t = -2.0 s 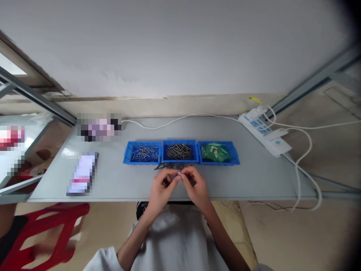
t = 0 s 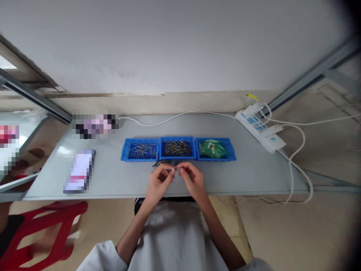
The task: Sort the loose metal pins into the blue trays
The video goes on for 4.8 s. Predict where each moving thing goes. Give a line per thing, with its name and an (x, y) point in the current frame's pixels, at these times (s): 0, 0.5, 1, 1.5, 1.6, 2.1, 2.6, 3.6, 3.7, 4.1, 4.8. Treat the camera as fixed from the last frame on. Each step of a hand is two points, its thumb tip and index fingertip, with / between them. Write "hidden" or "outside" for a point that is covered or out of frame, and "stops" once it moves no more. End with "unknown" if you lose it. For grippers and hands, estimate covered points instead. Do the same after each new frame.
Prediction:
silver metal pin: (174, 170) (138, 152) hidden hidden hidden hidden hidden hidden hidden hidden hidden
left hand: (174, 170)/(173, 170) (137, 155)/(139, 151) (174, 173)/(175, 171) (176, 173)/(176, 175) (174, 172)/(174, 173) (173, 172)/(171, 173) (175, 172)/(172, 175) (174, 172)/(173, 174) stops

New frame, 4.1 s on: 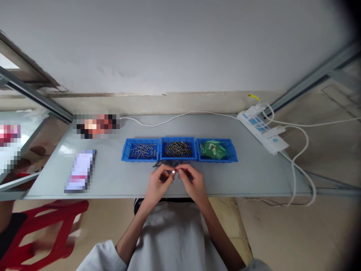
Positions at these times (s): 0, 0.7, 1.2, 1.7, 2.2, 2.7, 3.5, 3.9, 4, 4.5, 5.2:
silver metal pin: (174, 172) (173, 171) (139, 151) hidden hidden hidden hidden hidden hidden hidden hidden
silver metal pin: hidden hidden (177, 166) (176, 171) (172, 170) (171, 169) (173, 169) (172, 169) (170, 169) (138, 150) hidden
dark metal pin: hidden hidden hidden hidden hidden hidden hidden hidden hidden (186, 167) (176, 172)
left hand: (174, 172)/(174, 172) (174, 172)/(174, 171) (139, 155)/(139, 149) (176, 172)/(178, 172) (172, 169)/(170, 170) (173, 168)/(170, 168) (175, 170)/(171, 169) (174, 169)/(171, 169) (170, 169)/(169, 169) (138, 154)/(139, 149) (175, 174)/(176, 175)
right hand: (179, 170)/(176, 171) (183, 167)/(179, 168) (179, 169)/(177, 169) (180, 171)/(179, 173) (182, 169)/(178, 167) (181, 168)/(177, 169) (181, 168)/(177, 169) (186, 168)/(181, 168) (189, 169)/(185, 168) (187, 170)/(184, 167) (178, 175)/(177, 172)

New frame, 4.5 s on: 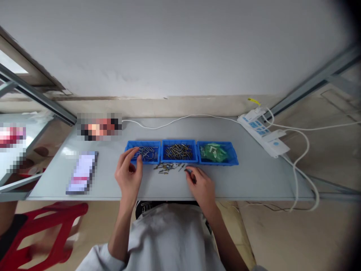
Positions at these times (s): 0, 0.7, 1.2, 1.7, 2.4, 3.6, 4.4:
dark metal pin: (187, 170) (177, 175) (175, 172) (175, 172) (183, 153) hidden hidden
left hand: (140, 156)/(141, 151) (177, 176)/(177, 178) (173, 174)/(173, 175) (174, 173)/(174, 175) (170, 170)/(172, 171) (176, 177)/(177, 179) (174, 173)/(175, 174)
right hand: (188, 172)/(185, 170) (179, 177)/(178, 175) (176, 176)/(174, 172) (176, 175)/(174, 170) (186, 159)/(183, 152) (178, 175)/(176, 175) (178, 174)/(176, 171)

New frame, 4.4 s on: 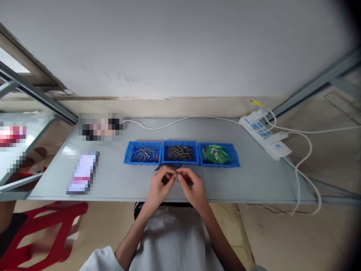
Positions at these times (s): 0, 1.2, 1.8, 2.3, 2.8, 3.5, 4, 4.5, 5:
left hand: (175, 175)/(176, 175) (171, 171)/(174, 172) (176, 174)/(178, 172) (175, 174)/(176, 174) (175, 175)/(176, 175) (162, 168)/(166, 169) (164, 168)/(168, 169) (176, 176)/(177, 178) (173, 176)/(174, 176)
right hand: (179, 176)/(177, 172) (185, 165)/(182, 162) (181, 174)/(180, 175) (180, 176)/(177, 171) (179, 175)/(177, 174) (183, 169)/(179, 167) (180, 172)/(179, 174) (178, 173)/(177, 173) (176, 177)/(175, 174)

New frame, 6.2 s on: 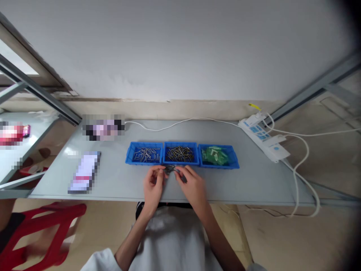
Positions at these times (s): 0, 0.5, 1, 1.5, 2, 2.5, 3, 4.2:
dark metal pin: hidden (175, 172) (178, 173) (176, 173) (174, 172) (175, 174) (183, 151) hidden
left hand: (162, 169)/(164, 169) (164, 169)/(166, 169) (172, 172)/(172, 167) (175, 174)/(175, 175) (173, 174)/(172, 174) (173, 175)/(174, 175) (171, 173)/(171, 177) (179, 179)/(178, 180)
right hand: (177, 170)/(174, 168) (178, 173)/(176, 174) (180, 174)/(178, 176) (177, 175)/(175, 177) (178, 174)/(175, 172) (177, 176)/(176, 175) (184, 156)/(183, 152) (183, 175)/(183, 177)

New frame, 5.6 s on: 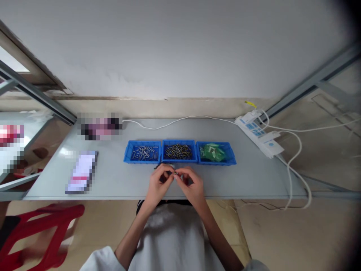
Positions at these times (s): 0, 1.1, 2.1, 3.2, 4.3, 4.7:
dark metal pin: hidden (174, 167) (174, 170) (180, 155) hidden hidden
left hand: (174, 173)/(174, 174) (163, 167)/(165, 167) (173, 171)/(174, 172) (160, 166)/(163, 166) (173, 172)/(173, 172) (173, 172)/(174, 173)
right hand: (176, 175)/(175, 174) (175, 168)/(174, 170) (177, 174)/(174, 168) (180, 159)/(178, 156) (175, 174)/(173, 178) (177, 173)/(175, 168)

